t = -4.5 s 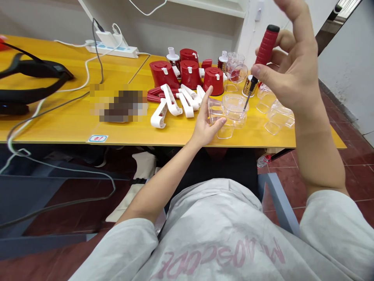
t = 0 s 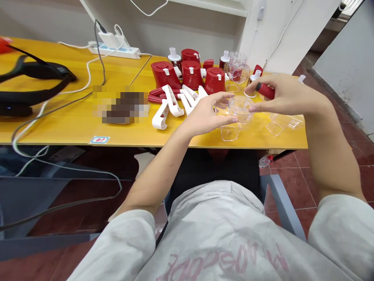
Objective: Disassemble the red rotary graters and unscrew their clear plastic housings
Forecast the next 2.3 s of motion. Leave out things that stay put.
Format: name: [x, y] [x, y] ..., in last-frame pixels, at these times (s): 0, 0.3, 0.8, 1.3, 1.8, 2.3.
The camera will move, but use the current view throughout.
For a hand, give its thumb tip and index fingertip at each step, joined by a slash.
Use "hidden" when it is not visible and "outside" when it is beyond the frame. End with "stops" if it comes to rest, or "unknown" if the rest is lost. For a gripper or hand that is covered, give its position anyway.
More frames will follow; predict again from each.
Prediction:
red and black screwdriver: [264, 90] [304, 51] [283, 75] [284, 71] [301, 31] [263, 69]
clear plastic ring cover: [241, 105] [242, 105] [242, 104] [244, 100] [248, 82] [227, 75]
left hand: [241, 122]/[236, 97] [239, 122]/[240, 94] [236, 122]/[243, 95] [244, 104]/[244, 97] [247, 93]/[246, 81] [228, 70]/[225, 81]
right hand: [246, 108]/[252, 98] outside/[307, 45] [294, 47]/[283, 70] [299, 35]/[288, 62] outside/[315, 1] [239, 55]/[248, 59]

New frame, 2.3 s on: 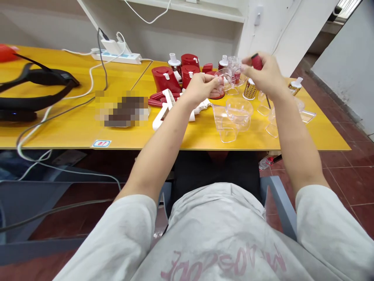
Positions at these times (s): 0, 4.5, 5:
clear plastic ring cover: [224, 80] [242, 104] hidden
clear plastic grater housing: [300, 111] [371, 107] [295, 110]
left hand: [226, 74]/[223, 85] [301, 121]/[292, 95] [227, 101]/[239, 94]
right hand: [236, 60]/[245, 64] outside unknown

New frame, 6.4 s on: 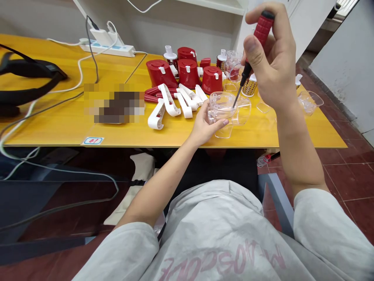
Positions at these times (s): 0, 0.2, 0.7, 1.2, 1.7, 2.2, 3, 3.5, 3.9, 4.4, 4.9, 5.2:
red and black screwdriver: [254, 52] [249, 50] [250, 51] [254, 54] [250, 51] [249, 50] [255, 53] [259, 55] [258, 51] [252, 50] [260, 37] [256, 40]
left hand: [229, 123]/[221, 98] [229, 124]/[221, 98] [229, 124]/[222, 99] [230, 125]/[223, 101] [230, 125]/[223, 100] [229, 125]/[223, 100] [230, 126]/[223, 99] [229, 128]/[215, 93] stops
right hand: [245, 38]/[246, 30] [237, 47]/[241, 22] [241, 57]/[238, 27] [247, 39]/[240, 21] [253, 52]/outside [242, 44]/[248, 24] [244, 54]/[239, 15] [245, 62]/outside [243, 68]/[245, 9] [246, 65]/[248, 2] [264, 49]/outside [252, 58]/outside

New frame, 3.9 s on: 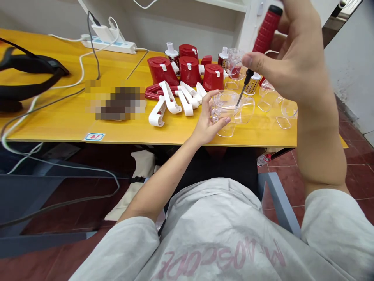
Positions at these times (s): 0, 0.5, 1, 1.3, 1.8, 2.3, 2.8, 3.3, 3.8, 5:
red and black screwdriver: [259, 48] [253, 47] [261, 34] [257, 37] [253, 41] [247, 43] [248, 40] [250, 43] [248, 40] [252, 39]
right hand: [244, 65]/[247, 6] [248, 62]/outside [265, 46]/outside [254, 56]/outside [250, 55]/[245, 10] [237, 48]/[234, 16] [240, 34]/[234, 12] [243, 35]/[236, 3] [243, 41]/outside [249, 46]/outside

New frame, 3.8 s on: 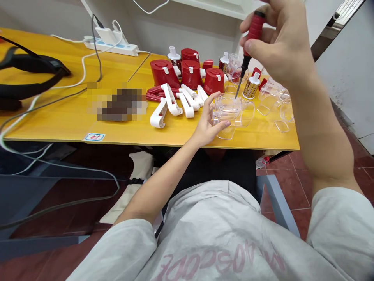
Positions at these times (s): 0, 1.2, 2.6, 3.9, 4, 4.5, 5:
red and black screwdriver: [250, 48] [254, 47] [262, 41] [293, 48] [292, 51] [268, 42] [242, 46]
left hand: [227, 130]/[219, 93] [228, 129]/[218, 93] [229, 129]/[220, 92] [222, 102]/[223, 101] [222, 103]/[222, 103] [207, 86]/[214, 86] [229, 122]/[221, 94]
right hand: [245, 48]/[240, 4] [251, 53]/[248, 9] [255, 54]/outside [291, 51]/[320, 0] [295, 50]/[323, 1] [265, 47]/outside [236, 54]/[236, 10]

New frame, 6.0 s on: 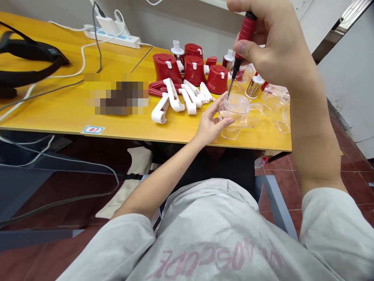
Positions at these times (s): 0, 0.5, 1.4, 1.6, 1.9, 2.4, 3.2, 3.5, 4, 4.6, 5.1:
right hand: [242, 58]/[224, 8] [234, 44]/[232, 21] [237, 32]/[226, 31] [244, 36]/outside [232, 37]/[225, 15] [238, 43]/outside [245, 47]/[233, 6] [242, 49]/outside [244, 44]/[236, 14] [242, 49]/outside [243, 57]/[244, 0]

